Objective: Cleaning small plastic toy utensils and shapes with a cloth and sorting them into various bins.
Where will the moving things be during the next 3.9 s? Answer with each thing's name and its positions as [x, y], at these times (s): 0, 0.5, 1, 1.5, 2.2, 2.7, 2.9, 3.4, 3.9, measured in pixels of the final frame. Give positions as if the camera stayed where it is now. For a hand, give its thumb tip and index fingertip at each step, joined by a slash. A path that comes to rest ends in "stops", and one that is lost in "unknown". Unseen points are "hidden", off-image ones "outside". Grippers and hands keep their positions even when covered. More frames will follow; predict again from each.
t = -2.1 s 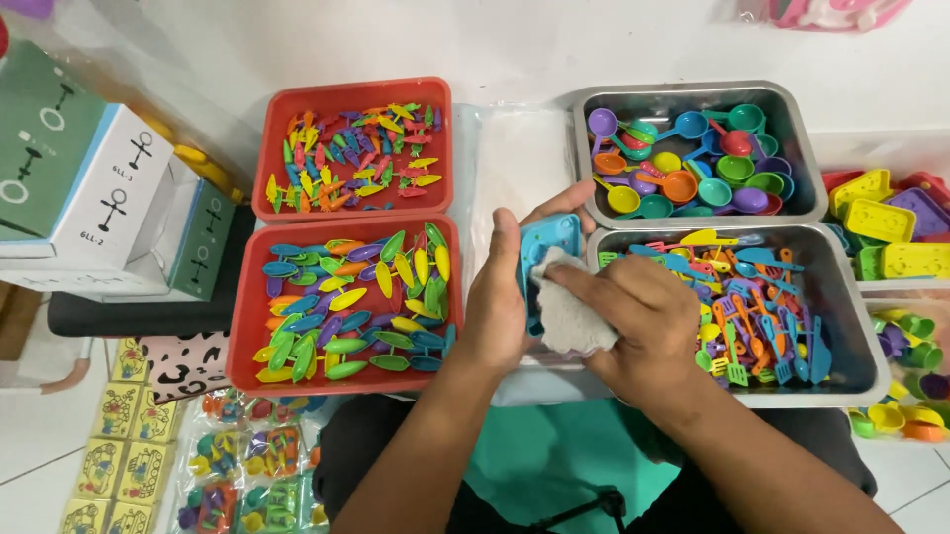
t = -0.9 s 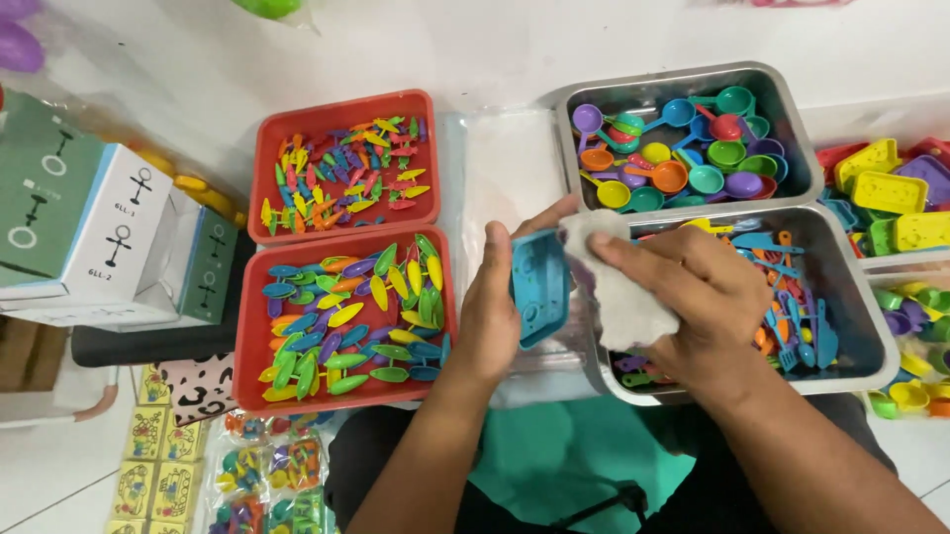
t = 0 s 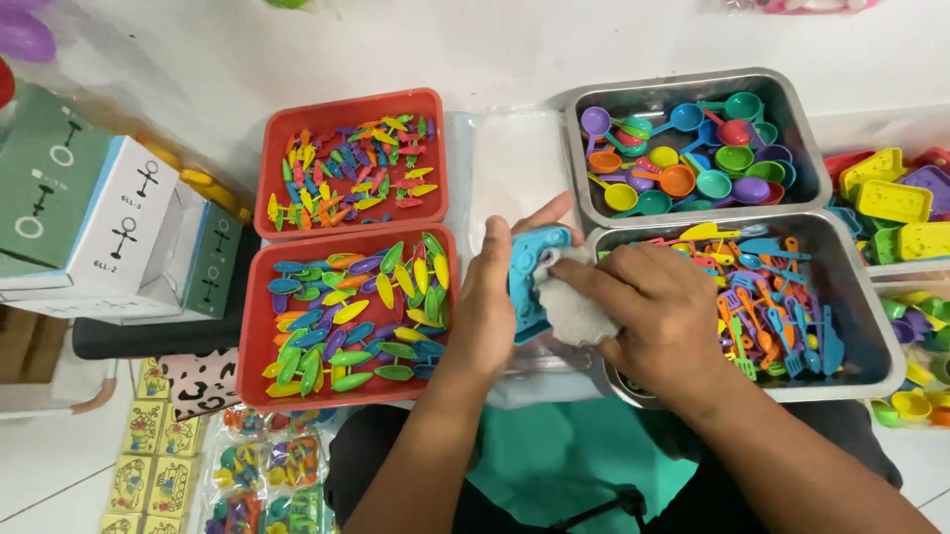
blue toy stove: [533, 277] [525, 261] [528, 257] [550, 260] [527, 261] [514, 270] stops
light grey cloth: [572, 303] [559, 339] [544, 338] [564, 321] [554, 344] [576, 302] [564, 316] [581, 321] [582, 346]
left hand: [490, 218]/[566, 198] [472, 219]/[549, 190] [478, 223]/[557, 187] [499, 227]/[575, 203] [461, 227]/[553, 176] [447, 229]/[536, 166] [453, 231]/[541, 171] [442, 226]/[529, 170] [441, 228]/[533, 177]
right hand: [581, 301]/[553, 272] [553, 324]/[525, 298] [551, 306]/[513, 292] [560, 291]/[534, 279] [542, 328]/[522, 300] [572, 310]/[553, 272] [554, 309]/[530, 280] [570, 321]/[545, 285] [558, 359]/[541, 309]

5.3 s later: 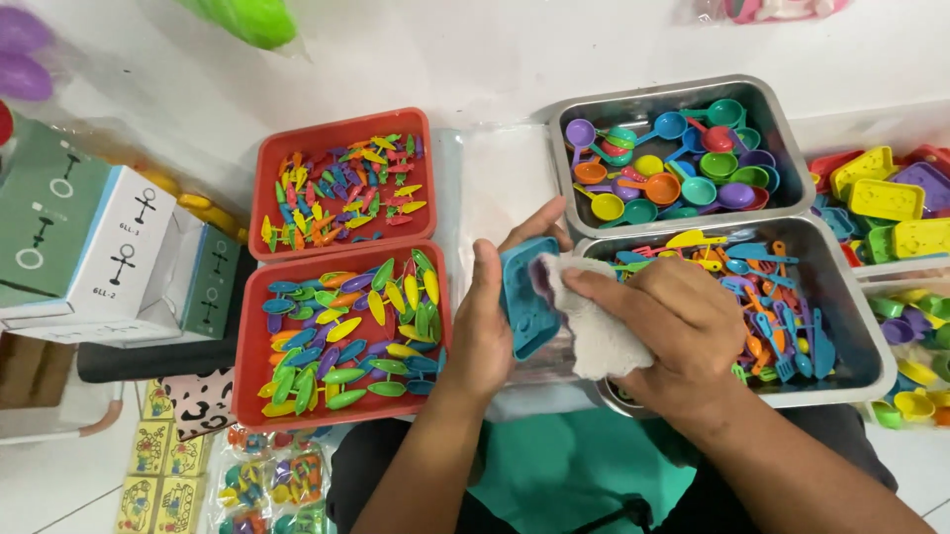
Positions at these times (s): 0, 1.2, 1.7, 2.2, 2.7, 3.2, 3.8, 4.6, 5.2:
blue toy stove: [528, 297] [549, 316] [514, 289] [523, 269] [536, 229] [559, 282] [510, 257] [473, 248] [485, 241]
light grey cloth: [597, 320] [598, 313] [584, 327] [601, 322] [559, 293] [662, 237] [558, 260] [507, 309] [522, 281]
left hand: [483, 246]/[568, 211] [511, 251]/[588, 224] [478, 239]/[531, 217] [515, 256]/[530, 262] [522, 255]/[558, 231] [547, 273]/[562, 291] [503, 252]/[521, 197] [394, 284]/[473, 204] [435, 248]/[513, 199]
right hand: [576, 324]/[570, 276] [589, 319]/[571, 267] [564, 315]/[545, 275] [576, 290]/[579, 278] [571, 301]/[537, 240] [652, 238]/[640, 188] [576, 288]/[544, 228] [522, 370]/[485, 300] [519, 326]/[488, 279]

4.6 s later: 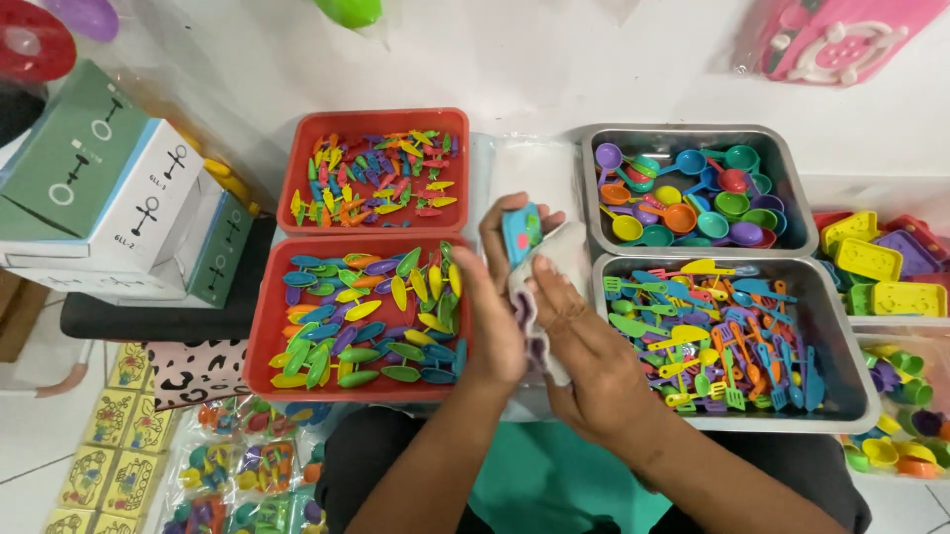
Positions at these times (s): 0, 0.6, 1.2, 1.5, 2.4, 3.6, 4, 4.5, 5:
blue toy stove: [522, 237] [537, 232] [566, 272] [579, 252] [503, 246] [533, 255] [549, 259] [576, 252] [581, 293]
light grey cloth: [543, 301] [565, 275] [607, 273] [620, 274] [544, 314] [559, 327] [583, 290] [585, 292] [611, 261]
left hand: [446, 260]/[524, 197] [497, 229]/[565, 198] [528, 257]/[556, 190] [578, 277]/[593, 202] [447, 232]/[491, 169] [477, 214]/[540, 180] [501, 225]/[561, 192] [527, 240]/[589, 207] [568, 255]/[594, 230]
right hand: [548, 362]/[527, 289] [556, 318]/[533, 270] [614, 281]/[584, 250] [632, 289]/[610, 263] [555, 352]/[537, 310] [580, 330]/[556, 301] [580, 313]/[563, 303] [605, 306]/[581, 286] [620, 270]/[606, 258]

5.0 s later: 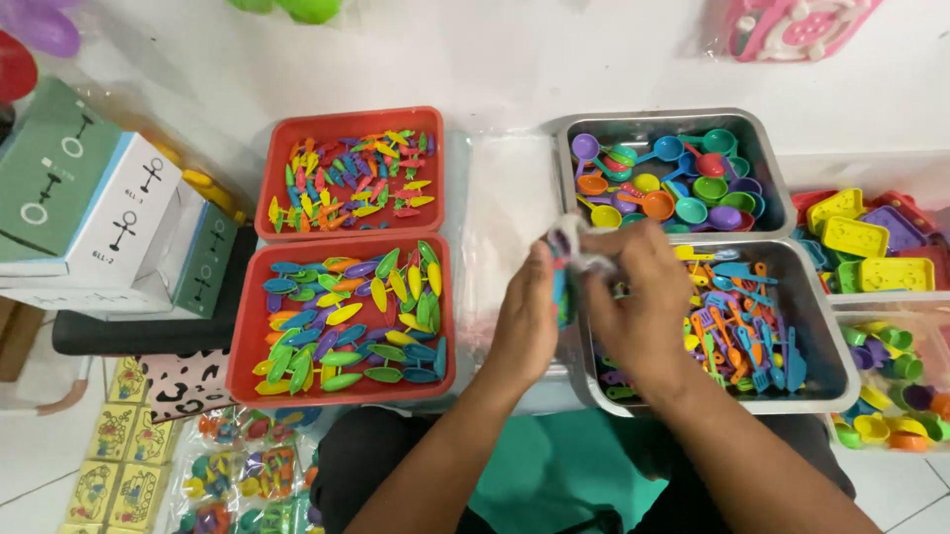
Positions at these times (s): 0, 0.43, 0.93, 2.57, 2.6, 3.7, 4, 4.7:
blue toy stove: [561, 285] [515, 244] hidden [504, 239] stops
light grey cloth: [580, 252] [655, 234] [688, 269] hidden hidden [555, 236] [570, 239] [570, 238]
left hand: [537, 248]/[567, 221] [540, 226]/[534, 190] [586, 214]/[583, 148] unknown
right hand: [591, 260]/[575, 249] [687, 235]/[695, 213] [699, 261]/[686, 239] [908, 348]/[916, 349] [901, 341]/[909, 340] [579, 249]/[593, 204] [600, 264]/[615, 201] [597, 251]/[612, 192]

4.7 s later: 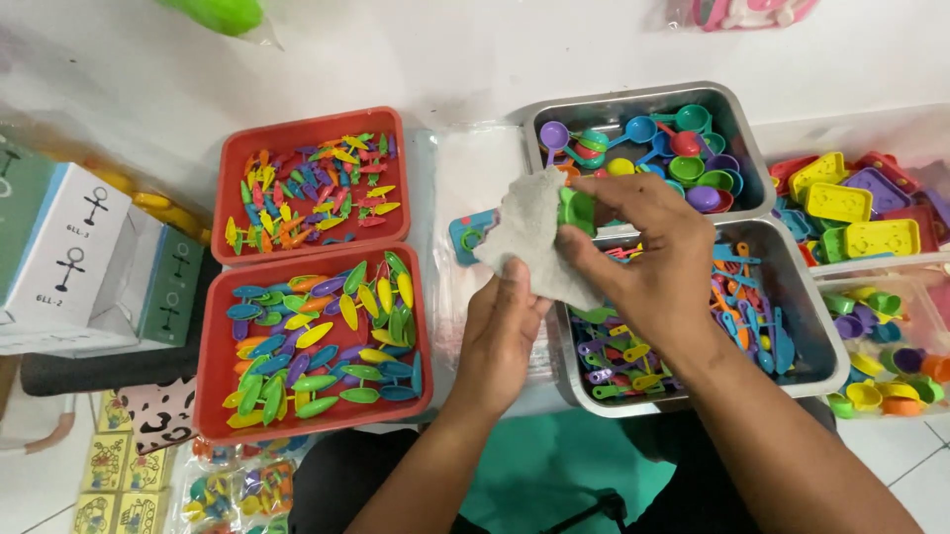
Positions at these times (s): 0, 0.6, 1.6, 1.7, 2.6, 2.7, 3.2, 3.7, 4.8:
light grey cloth: [534, 237] [525, 241] [505, 257] [504, 256] [527, 266] [526, 269] [524, 275] [517, 271] [532, 287]
small green toy cup: [576, 212] [568, 216] [537, 274] [529, 288] [556, 250] [552, 254] [551, 256] [549, 258] [567, 251]
left hand: [507, 269]/[555, 246] [502, 255]/[556, 235] [503, 265]/[532, 273] [499, 277]/[517, 277] [530, 257]/[540, 245] [528, 255]/[541, 246] [527, 252]/[541, 258] [529, 258]/[528, 294] [552, 294]/[553, 278]
right hand: [563, 248]/[573, 187] [544, 247]/[557, 199] [533, 288]/[528, 250] [521, 303]/[517, 267] [547, 266]/[545, 216] [546, 271]/[541, 226] [531, 282]/[533, 234] [550, 290]/[547, 235] [572, 276]/[575, 238]

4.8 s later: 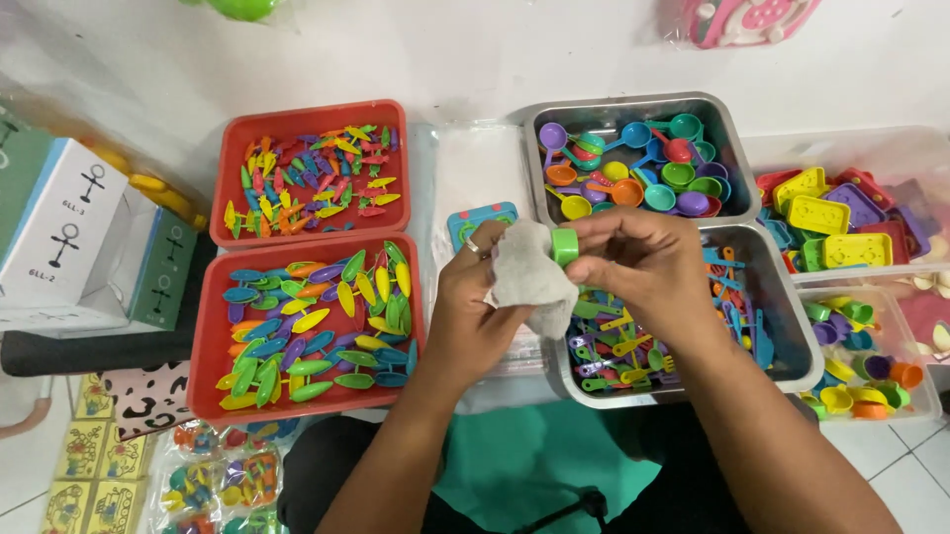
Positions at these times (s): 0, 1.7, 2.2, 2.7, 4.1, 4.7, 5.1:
light grey cloth: [530, 277] [483, 238] [495, 237] [507, 242] [504, 253] [435, 223] [393, 202]
small green toy cup: [564, 245] [502, 202] [509, 199] [526, 205] [540, 241] [550, 224] [486, 194]
left hand: [550, 285]/[551, 269] [506, 248]/[495, 219] [514, 248]/[500, 223] [525, 258]/[513, 234] [505, 246]/[515, 262] [427, 218]/[444, 271] [372, 189]/[404, 193]
right hand: [567, 270]/[571, 234] [657, 474]/[672, 457] unknown

